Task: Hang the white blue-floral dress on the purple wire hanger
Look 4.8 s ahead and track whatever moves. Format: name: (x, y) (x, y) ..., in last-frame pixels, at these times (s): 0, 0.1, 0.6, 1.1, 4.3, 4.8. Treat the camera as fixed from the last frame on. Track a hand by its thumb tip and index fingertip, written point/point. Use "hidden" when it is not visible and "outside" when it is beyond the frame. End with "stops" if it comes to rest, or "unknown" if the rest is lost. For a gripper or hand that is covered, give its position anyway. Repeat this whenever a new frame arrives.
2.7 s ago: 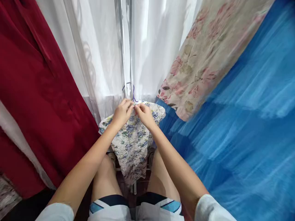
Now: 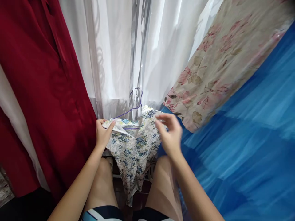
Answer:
white blue-floral dress: (132, 149) (135, 149) (134, 145) (135, 148) (140, 180) (125, 151)
left hand: (113, 123)/(106, 123) (113, 125)/(107, 121) (108, 133)/(108, 126) (110, 134)/(111, 132) (120, 165)/(111, 167) (105, 123)/(105, 122)
right hand: (152, 121)/(154, 113) (143, 120)/(151, 108) (169, 116)/(166, 119) (167, 121)/(167, 118) (158, 163)/(151, 160) (147, 131)/(144, 130)

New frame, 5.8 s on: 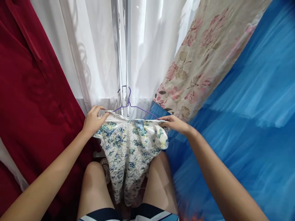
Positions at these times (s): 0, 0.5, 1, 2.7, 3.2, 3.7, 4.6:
white blue-floral dress: (129, 150) (135, 147) (130, 148) hidden hidden (111, 160) (118, 151)
purple wire hanger: (130, 112) (130, 112) (130, 112) hidden hidden (111, 117) (111, 117)
left hand: (107, 114)/(106, 112) (102, 121)/(104, 125) (89, 125)/(89, 133) unknown

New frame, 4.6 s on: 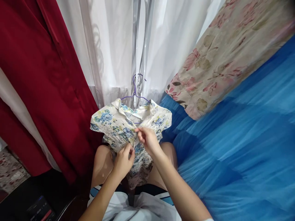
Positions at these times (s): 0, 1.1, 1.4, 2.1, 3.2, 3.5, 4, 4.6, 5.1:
white blue-floral dress: (130, 136) (129, 125) (141, 136) (150, 161) (136, 127) (136, 131) (128, 132) (113, 152) (133, 129)
purple wire hanger: (135, 102) (135, 102) (135, 102) (135, 102) (135, 102) (135, 102) (116, 86) (132, 114) (155, 92)
left hand: (133, 151)/(133, 152) (91, 104)/(93, 106) (117, 121)/(117, 124) (142, 153)/(143, 149) (108, 94)/(110, 92) (111, 97)/(110, 99) (101, 98)/(102, 100) unknown
right hand: (138, 128)/(135, 132) (135, 124)/(134, 129) (144, 132)/(142, 138) (157, 138)/(155, 138) (152, 105)/(150, 105) (160, 106)/(161, 110) (157, 93)/(150, 107) (155, 132)/(155, 115) (172, 115)/(178, 104)

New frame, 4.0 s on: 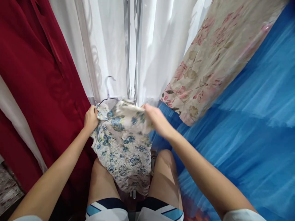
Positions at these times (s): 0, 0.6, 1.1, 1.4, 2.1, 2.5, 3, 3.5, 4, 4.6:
white blue-floral dress: (124, 141) (110, 163) (129, 138) (134, 148) (132, 150) (140, 153) (141, 142) (138, 149) (137, 145) (134, 140)
purple wire hanger: (110, 101) (126, 124) (146, 104) (137, 111) stops
right hand: (147, 106)/(142, 117) (150, 141)/(150, 124) (166, 123)/(170, 113) (168, 128)/(167, 114) (132, 158)/(134, 166) (141, 165)/(140, 173) (144, 122)/(141, 126) (141, 119)/(139, 125) (140, 121)/(138, 124) (140, 127)/(141, 133)

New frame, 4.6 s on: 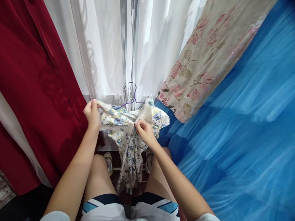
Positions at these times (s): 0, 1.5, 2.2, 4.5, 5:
white blue-floral dress: (130, 136) (133, 156) (129, 147) hidden hidden
left hand: (96, 100)/(98, 106) (99, 143)/(101, 144) (108, 119)/(107, 121) unknown
right hand: (136, 123)/(137, 129) (153, 122)/(152, 119) (147, 121)/(148, 124) unknown

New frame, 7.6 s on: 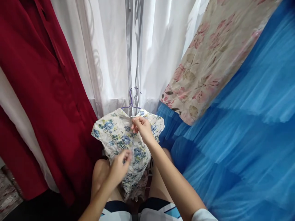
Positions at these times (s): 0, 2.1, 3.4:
white blue-floral dress: (128, 144) (145, 175) (129, 142)
left hand: (130, 157)/(131, 155) (151, 150)/(152, 144) (99, 114)/(102, 113)

